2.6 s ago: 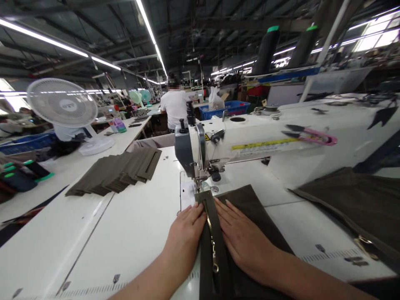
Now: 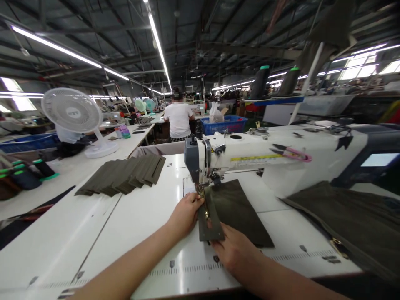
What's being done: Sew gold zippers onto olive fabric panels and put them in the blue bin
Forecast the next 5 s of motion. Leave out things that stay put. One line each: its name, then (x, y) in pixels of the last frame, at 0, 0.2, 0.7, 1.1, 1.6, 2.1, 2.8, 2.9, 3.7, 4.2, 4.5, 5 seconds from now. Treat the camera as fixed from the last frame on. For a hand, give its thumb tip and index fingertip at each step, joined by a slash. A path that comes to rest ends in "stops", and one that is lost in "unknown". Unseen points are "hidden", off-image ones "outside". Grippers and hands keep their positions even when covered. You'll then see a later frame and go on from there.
olive fabric panel with gold zipper: (225, 208) (226, 208) (225, 203) (223, 196) (222, 192) (219, 196) (221, 196) (221, 194) (223, 194) (219, 196) (223, 194) (222, 190)
left hand: (198, 207)/(206, 203) (198, 219)/(207, 213) (200, 214)/(207, 211) (203, 202)/(205, 202) (197, 204)/(203, 200) (201, 213)/(197, 219) (206, 214)/(206, 221) (206, 215)/(208, 220) (205, 217)/(206, 220) (203, 224)/(205, 213) (201, 223)/(210, 216) (201, 211)/(209, 208)
right hand: (213, 241)/(206, 241) (214, 241)/(207, 240) (215, 233)/(208, 234) (210, 220)/(207, 225) (209, 211)/(207, 210) (210, 193)/(206, 197) (211, 191)/(210, 193) (211, 192)/(211, 191) (212, 186)/(212, 187) (213, 224)/(205, 221) (214, 223)/(204, 220) (213, 211)/(204, 212)

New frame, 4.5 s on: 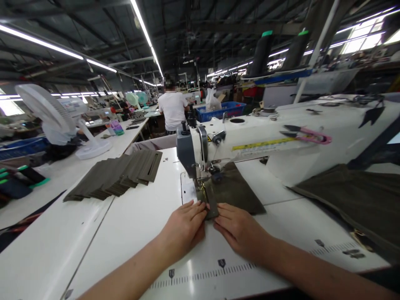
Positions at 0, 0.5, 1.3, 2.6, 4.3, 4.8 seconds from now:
olive fabric panel with gold zipper: (224, 189) (223, 185) (218, 183) (217, 181) (231, 189) (230, 202)
left hand: (201, 224)/(211, 215) (200, 211)/(209, 206) (197, 202)/(202, 205) (197, 192)/(198, 197) (212, 201)/(220, 214) (209, 226)/(210, 235)
right hand: (215, 223)/(204, 221) (214, 210)/(204, 211) (212, 201)/(201, 195) (208, 190)/(203, 195) (217, 212)/(202, 227) unknown

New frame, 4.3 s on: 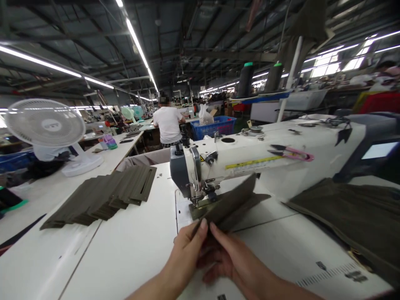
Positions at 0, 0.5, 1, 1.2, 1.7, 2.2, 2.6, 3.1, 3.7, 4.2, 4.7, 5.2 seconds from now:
olive fabric panel with gold zipper: (228, 208) (229, 223) (234, 219) (230, 214) (227, 220) (229, 218) (230, 217) (230, 215) (229, 213) (229, 212) (227, 212) (219, 237)
left hand: (209, 222)/(218, 237) (207, 252)/(208, 262) (279, 289)/(268, 238) (269, 286)/(266, 240) (194, 214)/(197, 213) (196, 218)/(199, 214) (196, 218)/(198, 216) (196, 214)/(198, 216) (191, 212)/(195, 213) (192, 211)/(196, 212) (191, 209)/(195, 210) (200, 244)/(211, 238)

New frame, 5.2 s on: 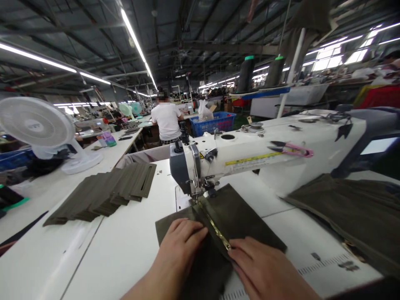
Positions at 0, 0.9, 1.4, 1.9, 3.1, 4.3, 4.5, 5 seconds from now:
olive fabric panel with gold zipper: (219, 233) (223, 228) (228, 230) (229, 241) (227, 241) (225, 234) stops
left hand: (201, 240)/(212, 235) (198, 206)/(198, 209) (194, 244)/(202, 245) (197, 228)/(205, 223) (195, 230)/(205, 215) (198, 237)/(206, 225) (199, 246)/(208, 233) (197, 238)/(206, 230)
right hand: (243, 261)/(231, 261) (180, 291)/(187, 246) unknown

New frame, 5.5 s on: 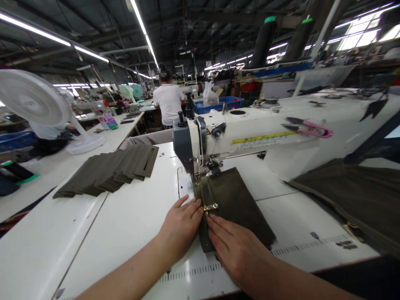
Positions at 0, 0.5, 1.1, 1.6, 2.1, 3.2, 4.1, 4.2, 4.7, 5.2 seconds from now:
olive fabric panel with gold zipper: (225, 207) (222, 196) (217, 186) (217, 188) (219, 186) (220, 187) (218, 182) (218, 181) (217, 182) (217, 178)
left hand: (199, 215)/(206, 211) (199, 203)/(206, 200) (194, 194)/(200, 192) (191, 206)/(202, 190) (193, 205)/(202, 191) (194, 204)/(201, 195) (193, 202)/(203, 195) (193, 202)/(202, 194) (198, 204)/(203, 200) (198, 193)/(202, 194)
right hand: (217, 241)/(205, 231) (215, 227)/(204, 219) (206, 207)/(200, 203) (205, 181)/(206, 184) (205, 178)/(208, 181) unknown

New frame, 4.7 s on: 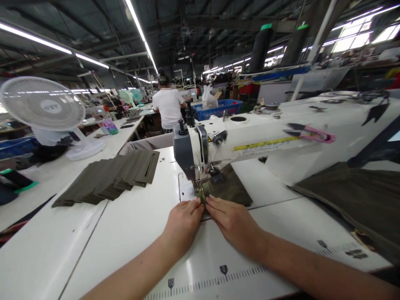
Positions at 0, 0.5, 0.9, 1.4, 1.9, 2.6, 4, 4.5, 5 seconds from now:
olive fabric panel with gold zipper: (219, 188) (219, 184) (216, 184) (216, 183) (214, 183) (226, 186) (235, 211) (235, 205) (237, 201)
left hand: (200, 212)/(205, 208) (200, 201)/(204, 201) (197, 199)/(201, 197) (198, 197)/(200, 198) (196, 197)/(199, 198) (215, 219)/(213, 200) (235, 242)/(248, 232) (255, 252)/(259, 224) (201, 207)/(205, 202)
right hand: (214, 212)/(203, 206) (213, 202)/(202, 198) (207, 196)/(199, 194) (206, 193)/(201, 194) (205, 192)/(201, 196) (235, 204)/(231, 208) unknown

